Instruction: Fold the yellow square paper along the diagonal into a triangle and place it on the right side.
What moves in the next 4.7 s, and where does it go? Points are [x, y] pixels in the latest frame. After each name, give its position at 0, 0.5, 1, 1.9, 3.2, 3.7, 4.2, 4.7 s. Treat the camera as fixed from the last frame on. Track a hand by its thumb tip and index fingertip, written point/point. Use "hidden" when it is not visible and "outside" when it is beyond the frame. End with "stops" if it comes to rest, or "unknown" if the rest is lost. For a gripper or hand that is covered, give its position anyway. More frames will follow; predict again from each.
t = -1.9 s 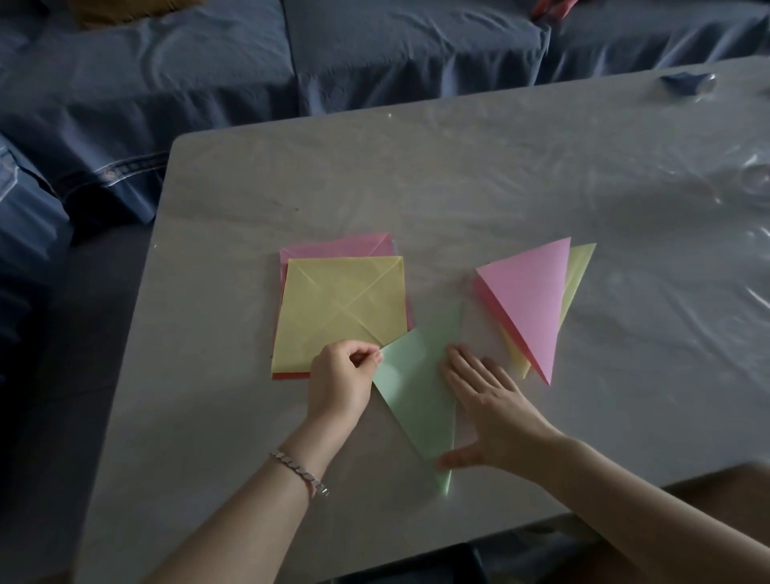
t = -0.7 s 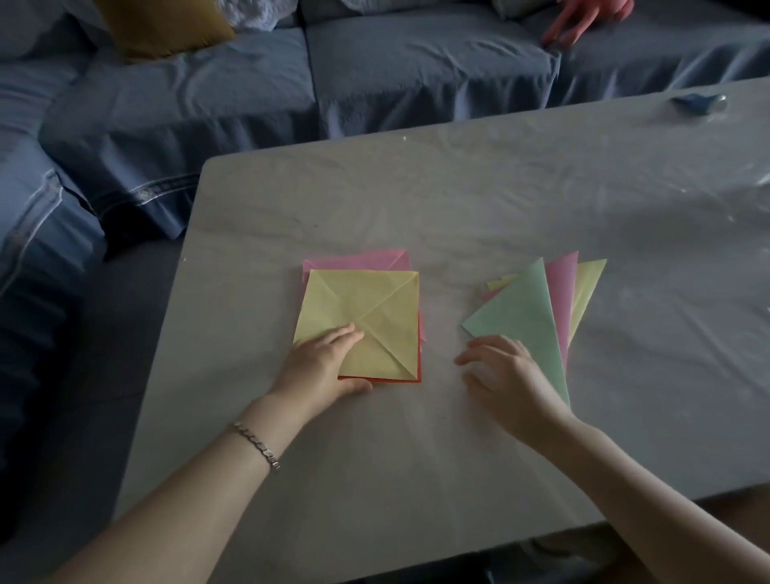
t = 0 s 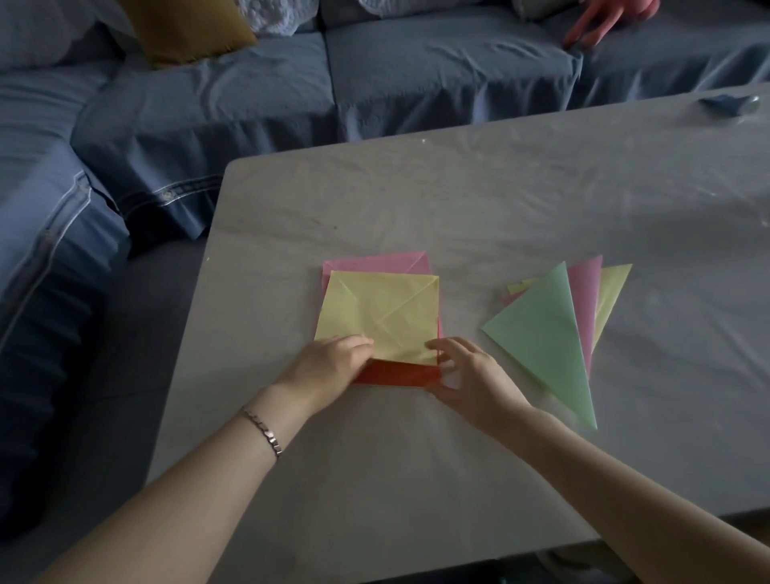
green paper: [546, 335] [546, 335] [546, 335] [546, 335] [546, 335] [546, 335] [546, 335] [553, 317]
yellow paper: [381, 317] [413, 377] [406, 378] [445, 385] [441, 393] [454, 392] [446, 379] [450, 386]
left hand: [368, 360]/[369, 362] [370, 358]/[361, 357] [382, 349]/[377, 354] [426, 343]/[436, 337] [424, 343]/[429, 332] [419, 362]/[422, 368] [405, 370]/[404, 373] [407, 372]/[410, 376]
right hand: [426, 381]/[423, 338] [452, 395]/[443, 391] [454, 418]/[443, 408] [454, 333]/[462, 344] [453, 336]/[457, 328] [439, 372]/[432, 367] [451, 367]/[455, 340] [447, 332]/[455, 296]

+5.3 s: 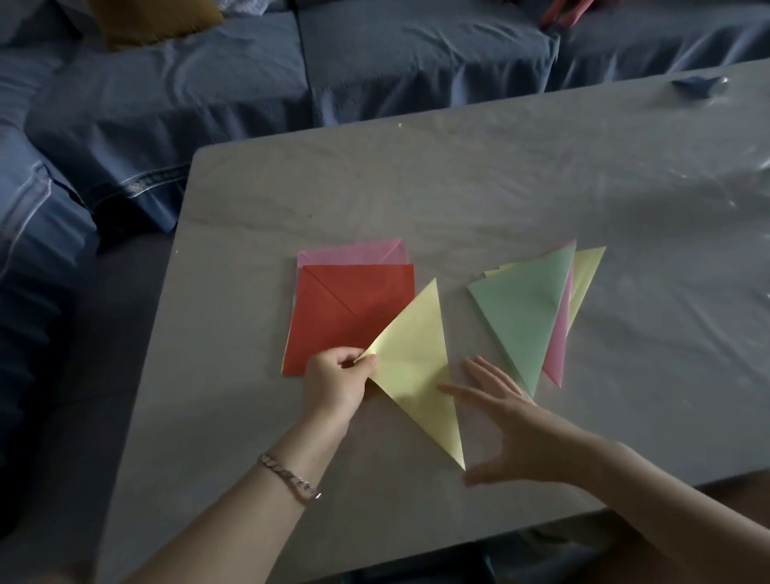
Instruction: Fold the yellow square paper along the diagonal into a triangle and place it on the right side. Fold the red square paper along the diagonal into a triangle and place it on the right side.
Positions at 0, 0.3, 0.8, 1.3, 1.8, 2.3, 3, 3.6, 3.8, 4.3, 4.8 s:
yellow paper: [421, 365] [461, 332] [519, 309] stops
red paper: [350, 313] [350, 313] [350, 313] [355, 314] [375, 355] [402, 377] [407, 394] [411, 398] [409, 397] [417, 384] [429, 381]
yellow paper: hidden hidden hidden [404, 284] [348, 299] stops
left hand: [375, 354]/[372, 351] [405, 330]/[402, 331] [376, 361]/[372, 319] [361, 366]/[350, 363] [335, 309]/[332, 340] [375, 332]/[353, 343] [389, 360]/[361, 349] [387, 344]/[376, 350] [373, 344]/[373, 334] [392, 346]/[414, 348] [417, 322]/[415, 312]
right hand: [453, 472]/[431, 378] [482, 353]/[478, 332] [488, 364]/[476, 352] [384, 350]/[377, 313] [422, 361]/[415, 358] [441, 390]/[429, 390] [450, 416]/[439, 411] [442, 445]/[432, 441] [443, 458]/[434, 456] [434, 328]/[439, 330] [437, 325]/[440, 320]

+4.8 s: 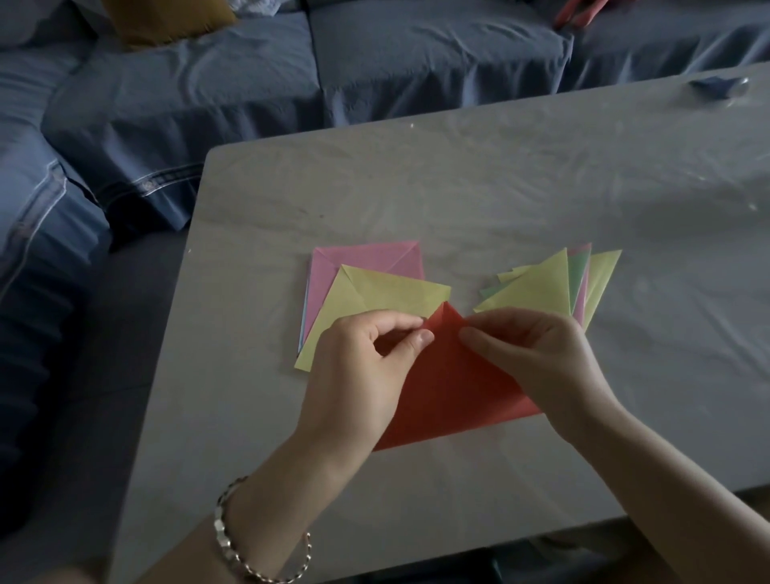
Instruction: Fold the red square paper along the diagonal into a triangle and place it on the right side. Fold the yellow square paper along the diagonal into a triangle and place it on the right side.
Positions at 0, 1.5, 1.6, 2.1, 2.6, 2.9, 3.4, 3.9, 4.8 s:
yellow paper: [539, 289] [539, 289] [539, 289] [539, 289] [539, 289] [547, 304] [548, 262] stops
red paper: [448, 385] [444, 391] [433, 404] [438, 367] [434, 370] [437, 373] [439, 373] [503, 316] [564, 311]
yellow paper: [373, 297] [373, 297] [373, 297] [373, 297] [373, 297] [373, 297] [373, 297] [373, 297] [408, 351]
left hand: [434, 325]/[432, 315] [427, 331]/[436, 316] [434, 337]/[434, 307] [390, 346]/[389, 342] [386, 354]/[387, 351] [386, 354]/[386, 351] [385, 354]/[385, 352] [408, 342]/[393, 316] [391, 360]/[388, 356]
right hand: [454, 328]/[458, 323] [448, 330]/[450, 321] [443, 344]/[438, 335] [442, 388]/[430, 378] [441, 334]/[450, 300] [444, 321]/[453, 286] [462, 486]/[458, 359] [520, 330]/[518, 300] [429, 379]/[422, 374]

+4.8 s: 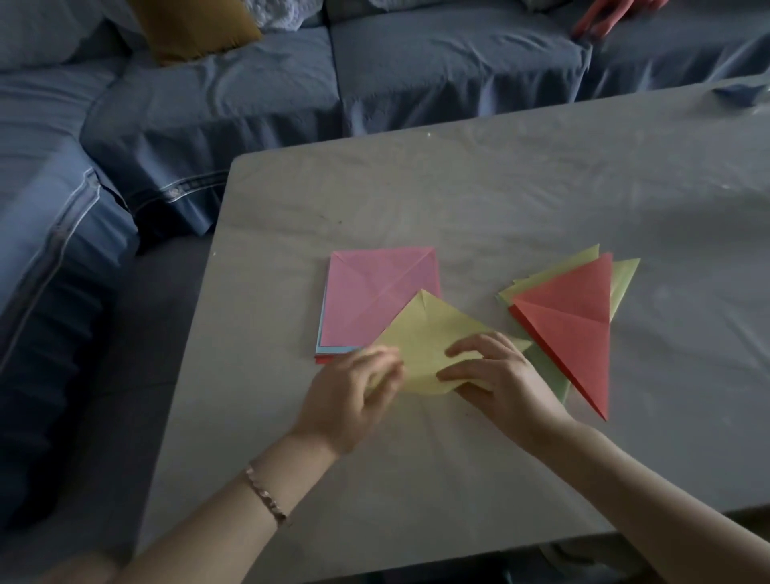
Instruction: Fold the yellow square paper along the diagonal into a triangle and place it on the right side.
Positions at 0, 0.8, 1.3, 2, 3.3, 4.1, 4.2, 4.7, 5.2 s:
yellow paper: [427, 347] [432, 370] [444, 382] [464, 385] [469, 380] [449, 368] [448, 366] [446, 367] [451, 375]
left hand: [408, 361]/[404, 357] [419, 331]/[419, 339] [427, 345]/[434, 327] [451, 346]/[450, 330] [445, 338]/[447, 305] [403, 352]/[404, 348] [400, 356]/[403, 353] stops
right hand: [444, 380]/[437, 376] [469, 387]/[481, 399] [460, 354]/[463, 360] [464, 346]/[474, 348] [465, 339]/[465, 327] [451, 399]/[435, 384] [458, 413]/[447, 412] [453, 319]/[457, 294] [459, 413]/[462, 340]

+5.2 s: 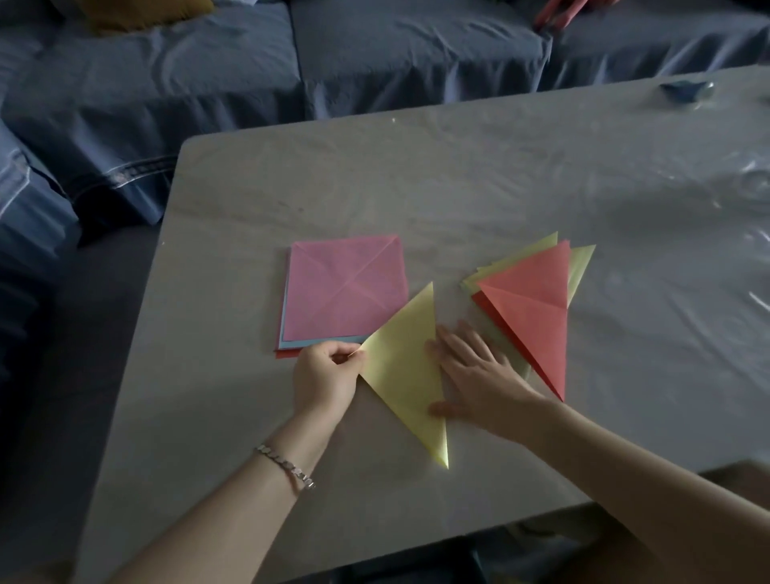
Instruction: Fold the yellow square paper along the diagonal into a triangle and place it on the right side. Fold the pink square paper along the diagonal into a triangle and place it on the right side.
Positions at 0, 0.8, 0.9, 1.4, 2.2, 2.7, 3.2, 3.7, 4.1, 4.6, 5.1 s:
yellow paper: [411, 364] [537, 296] [526, 300] stops
pink paper: [346, 285] [346, 285] [352, 281] [394, 285] [409, 374] [384, 348] [427, 366] [425, 364] [424, 362] [425, 358] [426, 393]
left hand: [363, 349]/[364, 348] [345, 329]/[336, 291] [347, 326]/[338, 287] [365, 326]/[361, 326] [393, 322]/[375, 330] [364, 307]/[365, 312] [400, 314]/[383, 352] [407, 324]/[409, 303] [403, 323]/[408, 301] [408, 320]/[408, 299] [424, 329]/[430, 327]
right hand: [424, 402]/[427, 329] [543, 312]/[547, 281] [532, 329]/[532, 301] [439, 354]/[454, 279] [440, 444]/[416, 430] [434, 380]/[423, 373] [435, 324]/[436, 326] [430, 315]/[440, 304] [436, 320]/[434, 312] [438, 319]/[439, 311] [426, 334]/[409, 326]

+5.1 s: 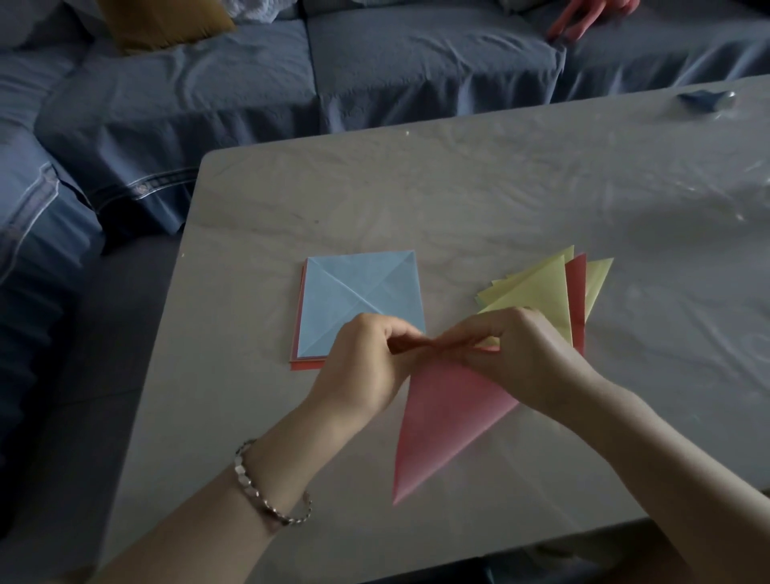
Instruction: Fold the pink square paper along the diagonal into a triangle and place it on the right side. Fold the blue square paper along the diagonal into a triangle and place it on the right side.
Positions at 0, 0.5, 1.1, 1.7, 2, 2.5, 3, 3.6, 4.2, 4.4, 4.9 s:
yellow paper: [538, 294] [538, 294] [547, 303] [589, 264] stops
pink paper: [443, 412] [431, 367] [433, 378] [435, 374] [436, 376] [444, 348] [549, 310] [550, 318] stops
blue paper: [360, 296] [360, 296] [360, 296] [360, 296] [360, 296] [360, 296] [360, 296] [359, 299] [364, 312] [363, 317] [371, 327]
left hand: [440, 346]/[446, 344] [386, 350]/[389, 354] [387, 353]/[388, 358] [384, 353]/[387, 358] [385, 352]/[388, 358] [381, 327]/[383, 328] [367, 352]/[342, 303] [351, 344]/[342, 320] [354, 355]/[355, 360] [351, 373]/[350, 368] [355, 347]/[332, 318]
right hand: [442, 351]/[425, 343] [438, 403]/[434, 407] [452, 312]/[447, 305] [465, 395]/[458, 390] [477, 447]/[460, 441] [459, 390]/[452, 359] [542, 346]/[536, 325] [424, 341]/[415, 322] [402, 356]/[395, 332] [401, 367]/[395, 340] [411, 373]/[416, 366]

